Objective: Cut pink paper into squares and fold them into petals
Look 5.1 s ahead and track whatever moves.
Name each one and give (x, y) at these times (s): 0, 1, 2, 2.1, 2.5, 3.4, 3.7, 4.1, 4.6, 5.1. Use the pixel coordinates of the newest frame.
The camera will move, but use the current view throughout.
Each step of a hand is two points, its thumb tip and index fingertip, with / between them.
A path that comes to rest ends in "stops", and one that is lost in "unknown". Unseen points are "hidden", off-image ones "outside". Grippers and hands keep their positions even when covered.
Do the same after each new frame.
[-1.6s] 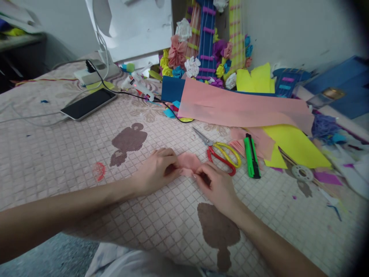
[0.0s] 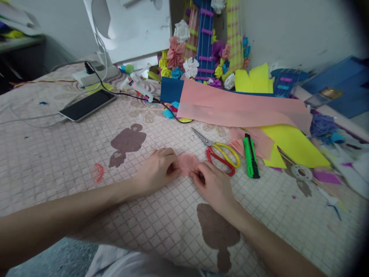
small pink paper piece: (187, 164) (189, 164) (187, 166) (186, 166) (185, 166) (180, 147) (177, 157) (183, 167) stops
left hand: (179, 169)/(174, 172) (176, 170)/(184, 171) (177, 165)/(173, 162) (173, 162)/(173, 160) (171, 154)/(174, 151) (188, 151)/(185, 157) (170, 170)/(167, 161) (168, 170)/(168, 174) (168, 170)/(170, 172) (168, 170)/(170, 171)
right hand: (193, 172)/(197, 176) (204, 185)/(185, 173) (212, 191)/(193, 178) (211, 190)/(196, 178) (218, 181)/(208, 175) (191, 168)/(188, 162) (196, 167)/(190, 166) (195, 171)/(191, 167) (190, 179)/(187, 176) (189, 177)/(186, 176)

